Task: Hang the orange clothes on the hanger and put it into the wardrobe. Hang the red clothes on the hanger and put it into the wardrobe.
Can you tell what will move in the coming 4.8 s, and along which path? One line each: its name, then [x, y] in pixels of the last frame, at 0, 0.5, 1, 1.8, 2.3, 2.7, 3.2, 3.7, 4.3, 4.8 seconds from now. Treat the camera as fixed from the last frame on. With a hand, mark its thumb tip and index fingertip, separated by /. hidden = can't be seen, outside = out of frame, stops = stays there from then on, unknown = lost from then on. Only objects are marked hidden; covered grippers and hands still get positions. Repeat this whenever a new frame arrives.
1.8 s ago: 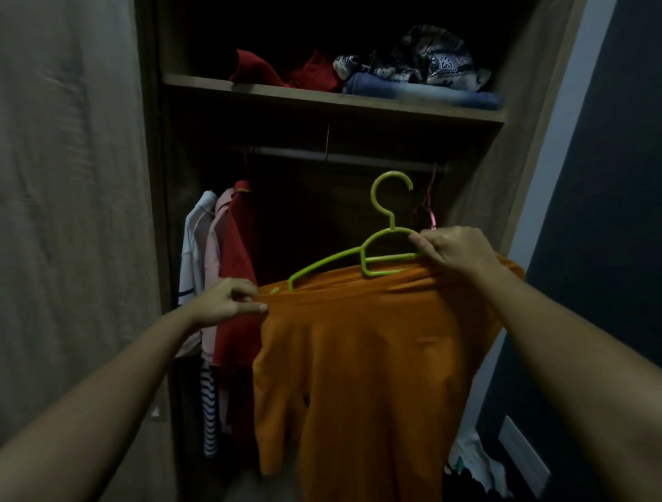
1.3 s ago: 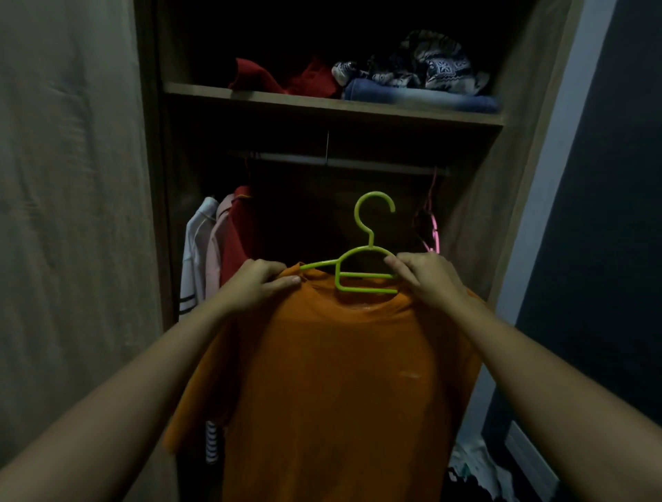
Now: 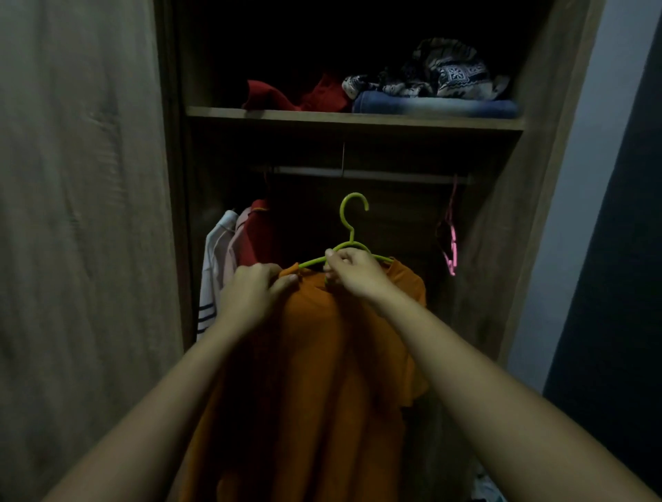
orange T-shirt: [316, 378] [337, 362] [312, 285] [297, 269] [272, 207] stops
lime green hanger: [351, 245] [347, 253] [320, 204] [307, 200] stops
red polo shirt: [300, 98] [300, 98] [300, 98] [300, 98] [300, 98] [286, 90] [276, 78] [292, 74] [370, 219] [416, 263]
left hand: [297, 276]/[292, 288] [341, 310]/[340, 278] [321, 250]/[330, 217] [308, 244]/[311, 219] [280, 148]/[273, 128] [277, 98]/[260, 68] [259, 63]/[247, 59] [273, 54]/[270, 43] [332, 162]/[331, 155] [346, 248]/[339, 207]
right hand: [326, 252]/[323, 261] [334, 270]/[335, 264] [313, 209]/[313, 206] [303, 209]/[302, 210] [304, 154]/[301, 154] [302, 103]/[308, 67] [303, 51]/[308, 55] outside [387, 90]/[385, 109] [418, 119]/[414, 139]

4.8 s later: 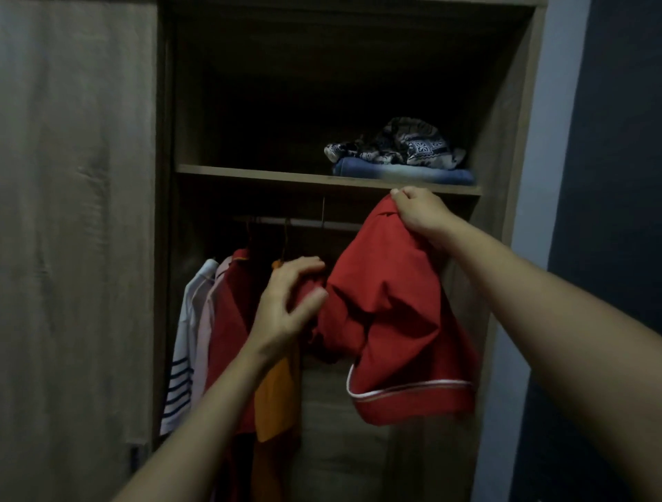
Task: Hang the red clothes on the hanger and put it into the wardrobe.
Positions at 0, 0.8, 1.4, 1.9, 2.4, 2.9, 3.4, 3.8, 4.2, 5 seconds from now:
red polo shirt: [398, 316] [361, 352] [343, 415] [340, 427] [345, 429] [395, 445] [416, 427] [414, 418] [411, 438] [366, 422]
pink hanger: [422, 286] [422, 286] [422, 286] [422, 286] [422, 286] [422, 286] [423, 281] [424, 269] [382, 273] [281, 326]
left hand: [335, 305]/[327, 264] [334, 306]/[332, 291] [353, 273]/[347, 282] [314, 290]/[304, 302] [293, 320]/[308, 307] [363, 292]/[363, 297] [436, 286]/[423, 291] [433, 275]/[427, 275] [387, 284]/[379, 292] [228, 335]/[224, 337]
right hand: [394, 186]/[390, 201] [360, 249]/[366, 257] [367, 295]/[376, 309] [425, 366]/[413, 345] [434, 324]/[422, 320] [428, 320]/[408, 322] [443, 328]/[424, 326] [449, 326]/[431, 323] [439, 334]/[425, 329] [385, 317]/[383, 294]

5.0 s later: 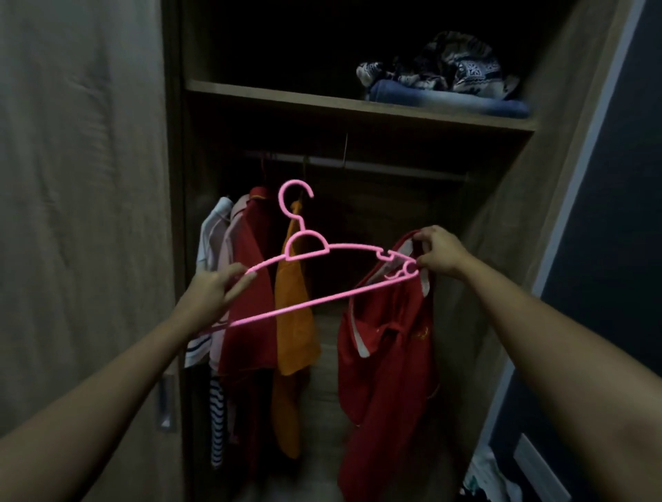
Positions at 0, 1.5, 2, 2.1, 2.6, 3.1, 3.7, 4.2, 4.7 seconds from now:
red polo shirt: [388, 362] [392, 395] [351, 384] [345, 386] [365, 379] [359, 349] [369, 327] [340, 291] [313, 260]
pink hanger: [308, 267] [393, 274] [380, 284] [362, 282] [385, 259] [375, 234] [376, 211] [341, 186] [329, 178]
left hand: [253, 274]/[248, 277] [283, 338]/[299, 310] [256, 289]/[262, 290] [272, 274]/[268, 283] [332, 272]/[307, 272] [307, 229]/[296, 254] [357, 251]/[342, 247] [357, 232]/[360, 231] [338, 214]/[343, 215]
right hand: [413, 262]/[411, 239] [415, 254]/[418, 261] [390, 274]/[399, 277] [377, 268]/[389, 274] [400, 240]/[407, 249] [417, 234]/[407, 235] [356, 215]/[353, 243] [335, 190]/[326, 205] [327, 189]/[324, 198]

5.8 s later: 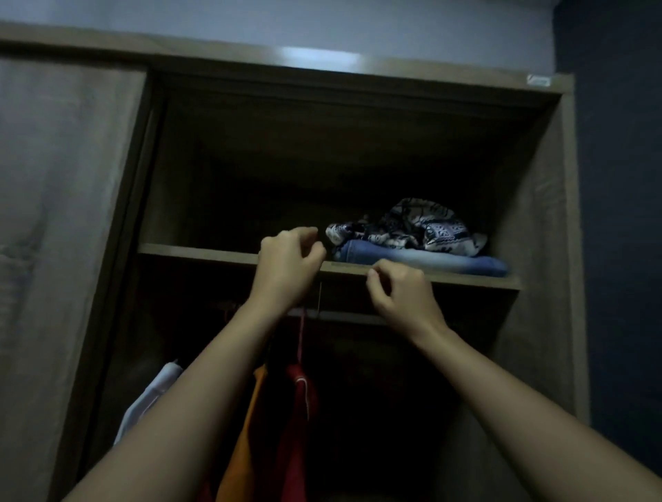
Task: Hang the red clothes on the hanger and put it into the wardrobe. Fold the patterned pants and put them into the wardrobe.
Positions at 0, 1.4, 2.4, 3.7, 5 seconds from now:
black and white patterned pants: [414, 230] [419, 221] [405, 199] outside outside
left hand: [323, 235]/[314, 213] [375, 231]/[383, 203] [382, 148]/[384, 148] [337, 345]/[337, 368] outside
right hand: [373, 265]/[372, 273] [461, 179]/[465, 170] [424, 191]/[436, 150] [406, 392]/[395, 374] outside

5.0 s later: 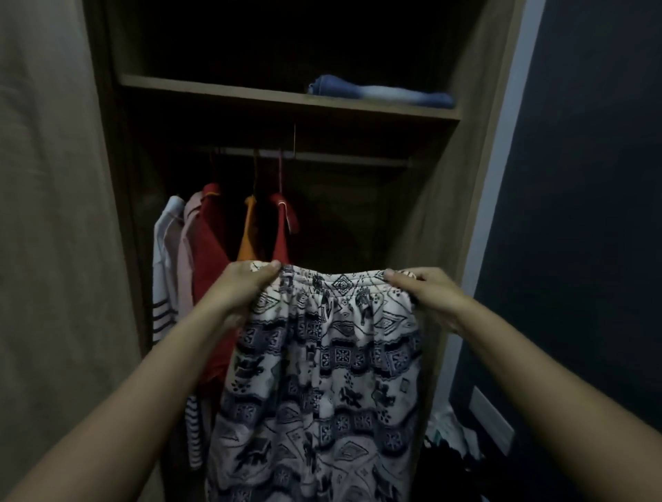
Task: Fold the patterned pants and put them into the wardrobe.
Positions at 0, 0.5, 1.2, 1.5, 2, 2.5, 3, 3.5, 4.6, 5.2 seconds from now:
black and white patterned pants: [321, 383] [330, 387] [335, 378] [339, 384] [329, 375] [338, 401] [345, 378] [315, 348] [262, 357] [302, 371]
left hand: [286, 264]/[289, 278] [333, 271]/[345, 284] [329, 266]/[341, 257] [313, 275]/[334, 256] [305, 252]/[326, 253] [325, 299]/[321, 276] [367, 286]/[354, 283] [317, 207]/[297, 218] [169, 271]/[158, 285] [280, 305]/[274, 313]
right hand: [378, 275]/[380, 292] [353, 265]/[331, 280] [340, 286]/[351, 249] [357, 286]/[358, 283] [355, 271]/[365, 265] [356, 297]/[370, 261] [374, 302]/[389, 263] [359, 400]/[368, 408] [391, 361]/[382, 370] [336, 308]/[332, 316]

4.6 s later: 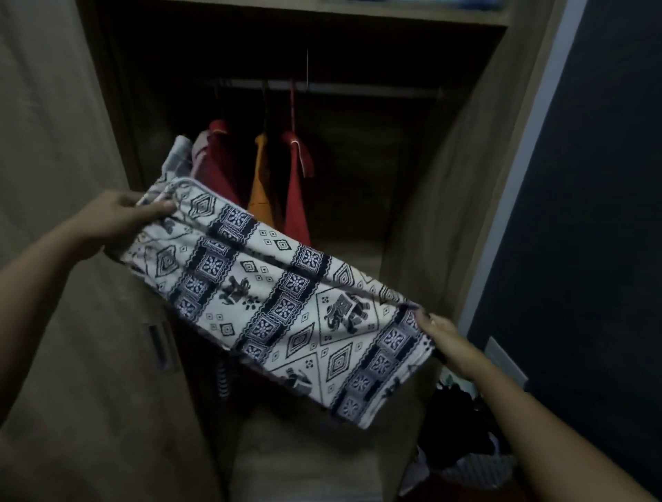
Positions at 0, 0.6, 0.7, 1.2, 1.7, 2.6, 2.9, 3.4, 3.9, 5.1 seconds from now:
black and white patterned pants: [277, 300] [317, 315] [329, 317] [333, 314] [325, 312] [334, 312] [354, 304] [359, 307] [331, 305] outside
left hand: [178, 212]/[168, 227] [294, 249]/[288, 257] [310, 248]/[308, 257] [333, 253]/[341, 256] [324, 263]/[326, 263] [277, 238]/[258, 229] [291, 256]/[292, 245] [310, 244]/[315, 251] [306, 220]/[310, 233] outside
right hand: [409, 308]/[400, 316] [352, 253]/[349, 261] [340, 252]/[336, 259] [344, 250]/[338, 252] [380, 232]/[357, 255] [374, 268]/[377, 234] [392, 237]/[403, 230] [395, 218]/[408, 231] [364, 310]/[369, 305] outside

